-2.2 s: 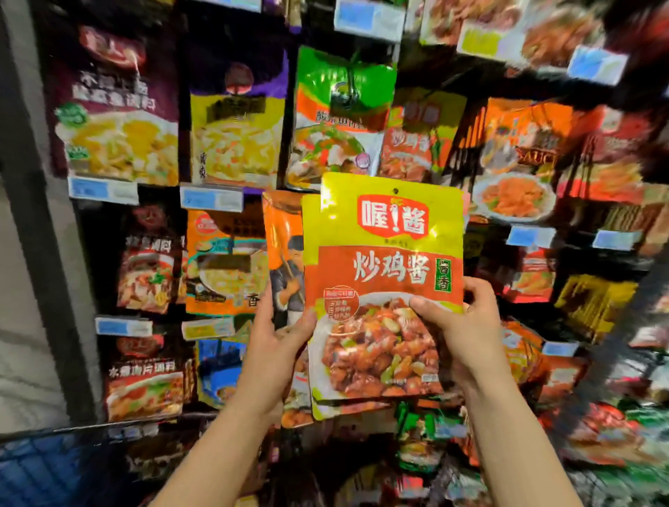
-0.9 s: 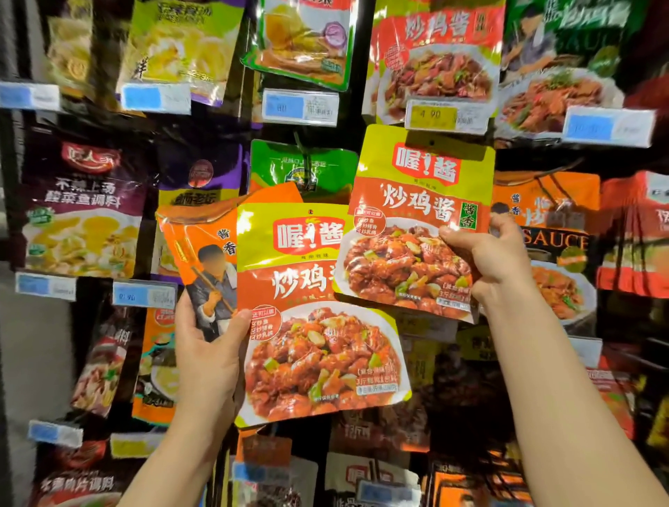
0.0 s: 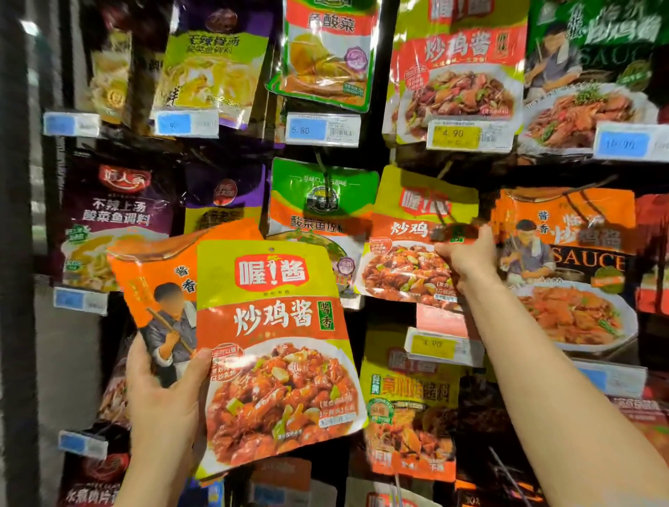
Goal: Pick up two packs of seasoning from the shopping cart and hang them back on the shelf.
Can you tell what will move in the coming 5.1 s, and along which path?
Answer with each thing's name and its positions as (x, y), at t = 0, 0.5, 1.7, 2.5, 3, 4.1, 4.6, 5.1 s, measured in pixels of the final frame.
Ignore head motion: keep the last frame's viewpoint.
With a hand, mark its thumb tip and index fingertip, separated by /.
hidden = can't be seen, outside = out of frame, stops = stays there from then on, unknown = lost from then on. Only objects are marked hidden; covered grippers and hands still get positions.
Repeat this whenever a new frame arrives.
yellow and red chicken sauce packet: (277, 353) (299, 334) (432, 234) (439, 248) (440, 240) (447, 246) stops
orange sauce packet with chef picture: (167, 308) (188, 297) (266, 317) (270, 322) (266, 322) (374, 323) (623, 328) (604, 266)
left hand: (206, 342)/(170, 306) (226, 331)/(197, 299) (245, 321)/(214, 287) (247, 327)/(214, 292) (244, 329)/(217, 299) (341, 333)/(318, 292) (490, 341)/(477, 303) (468, 352)/(461, 310)
right hand: (431, 245)/(468, 226) (433, 256)/(462, 232) (464, 265)/(501, 234) (478, 268)/(508, 238) (479, 261)/(505, 239) (460, 348)/(481, 284) outside outside

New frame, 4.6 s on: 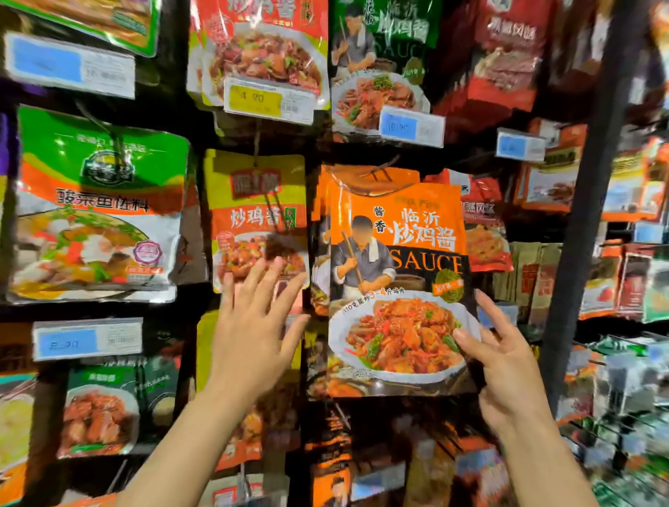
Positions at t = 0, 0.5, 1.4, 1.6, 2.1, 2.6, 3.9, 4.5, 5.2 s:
orange sauce packet with chef picture: (399, 284) (392, 233) (373, 238) (366, 237) hidden hidden hidden hidden hidden
left hand: (303, 313)/(296, 277) (293, 326)/(287, 286) (289, 334)/(291, 291) (263, 389)/(273, 339) outside unknown
right hand: (451, 332)/(470, 290) (435, 283)/(453, 248) (413, 274)/(437, 247) (369, 325)/(371, 300) outside unknown

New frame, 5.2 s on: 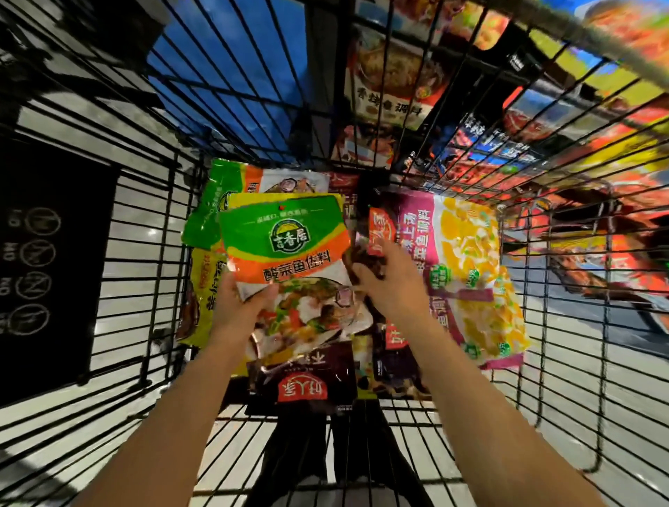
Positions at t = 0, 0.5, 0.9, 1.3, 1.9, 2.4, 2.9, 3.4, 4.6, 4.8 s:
yellow and red chicken sauce packet: (267, 199) (226, 216) hidden hidden hidden hidden hidden hidden hidden hidden
green and orange pickled fish seasoning packet: (293, 277) (279, 279) (289, 276) (270, 279) (252, 246) (188, 212) hidden hidden hidden hidden
purple pickled fish seasoning packet: (434, 238) (431, 238) (361, 248) (340, 270) (318, 268) (310, 279) hidden hidden hidden hidden
left hand: (277, 286)/(256, 266) (277, 297)/(226, 264) (265, 273)/(235, 247) (271, 284)/(261, 267) (289, 283)/(271, 270) (254, 285)/(233, 236) unknown
right hand: (354, 263)/(373, 240) (411, 296)/(413, 286) (349, 263)/(354, 273) (325, 281)/(346, 231) (304, 278)/(341, 237) (312, 331)/(391, 248) unknown

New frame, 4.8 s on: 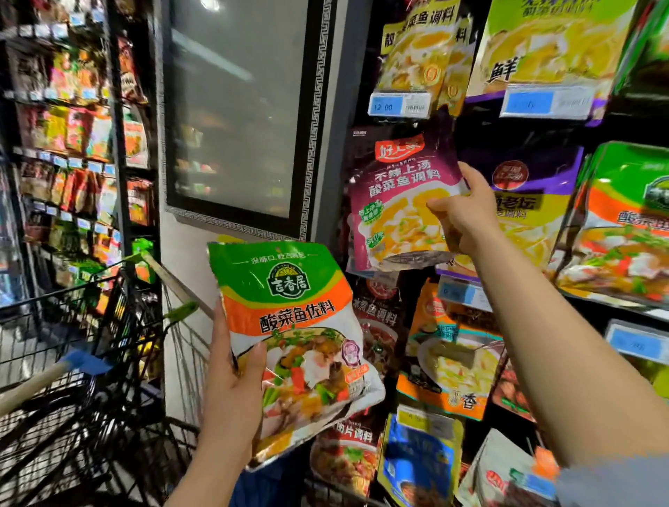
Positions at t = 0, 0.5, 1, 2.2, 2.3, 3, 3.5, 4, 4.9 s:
yellow and red chicken sauce packet: hidden hidden hidden (218, 243) (235, 236) (503, 305) (487, 304) (528, 312) (525, 333)
green and orange pickled fish seasoning packet: (295, 345) (282, 345) (275, 340) (288, 333) (305, 332) outside outside outside outside
purple pickled fish seasoning packet: (406, 197) (400, 186) (401, 197) (400, 200) (386, 201) stops
left hand: (262, 336)/(224, 288) (248, 339)/(209, 289) (240, 339)/(197, 291) (253, 330)/(211, 292) (268, 326)/(234, 291) (472, 303)/(450, 254) (455, 301)/(439, 258) (501, 312)/(468, 262) (477, 325)/(465, 278)
right hand: (429, 206)/(450, 169) (421, 191)/(444, 159) (414, 201)/(454, 175) (362, 239)/(376, 216) (361, 274)/(385, 231) outside outside outside (662, 273)/outside

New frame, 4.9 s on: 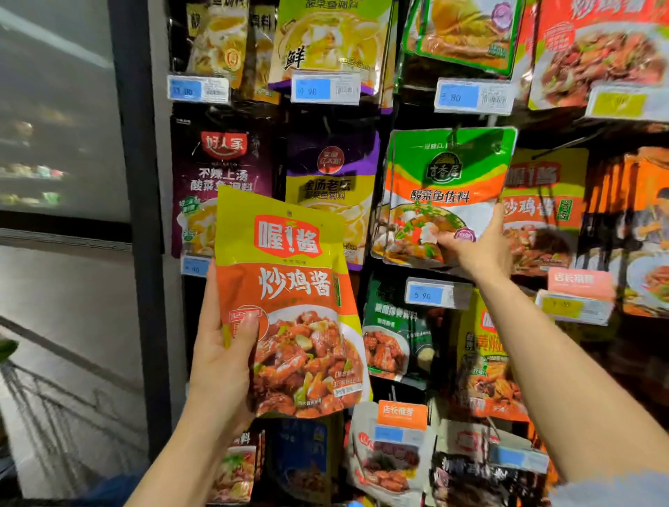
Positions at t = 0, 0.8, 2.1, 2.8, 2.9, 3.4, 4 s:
yellow and red chicken sauce packet: (293, 303) (504, 324) (587, 207) (583, 207) (580, 211) (541, 211) (552, 211)
left hand: (251, 304)/(223, 259) (481, 329)/(427, 262) (472, 289)/(453, 254) (472, 289)/(455, 253) stops
right hand: (438, 233)/(499, 205) (536, 374)/(586, 289) (633, 229)/(668, 176) (629, 225)/(660, 177) (626, 226)/(657, 179) (565, 217)/(593, 186) (575, 247)/(586, 213)

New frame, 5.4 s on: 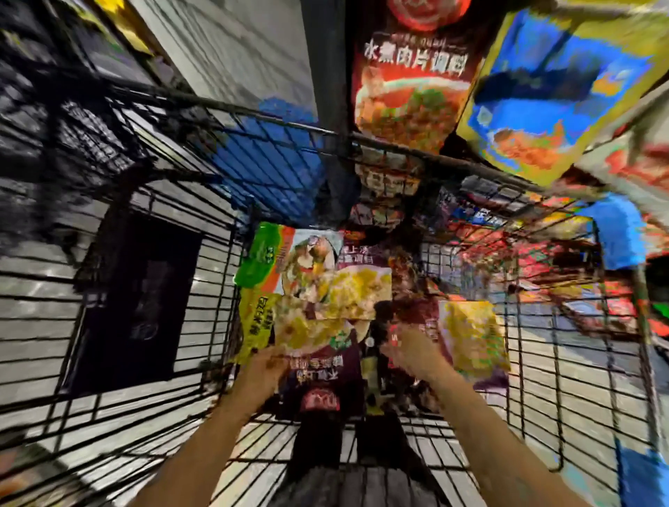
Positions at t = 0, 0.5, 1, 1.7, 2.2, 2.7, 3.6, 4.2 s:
green and orange pickled fish seasoning packet: (290, 261) (286, 259) (294, 267) (298, 272) (344, 321) (344, 322) (256, 322) (317, 317)
purple pickled fish seasoning packet: (358, 277) (352, 276) (357, 274) (353, 282) (347, 261) (349, 257) (354, 280) (346, 270)
left hand: (282, 363)/(285, 355) (326, 265)/(297, 243) (325, 302)/(309, 264) (300, 290)/(304, 269) (340, 329)/(343, 304) (333, 327)/(317, 299) (253, 321)/(239, 288) (303, 304)/(293, 286)
right hand: (379, 351)/(382, 344) (363, 299)/(372, 275) (369, 281)/(373, 273) (366, 294)/(375, 278) (351, 340)/(364, 315) (356, 325)/(372, 290) (322, 305)/(341, 278) (364, 302)/(366, 310)

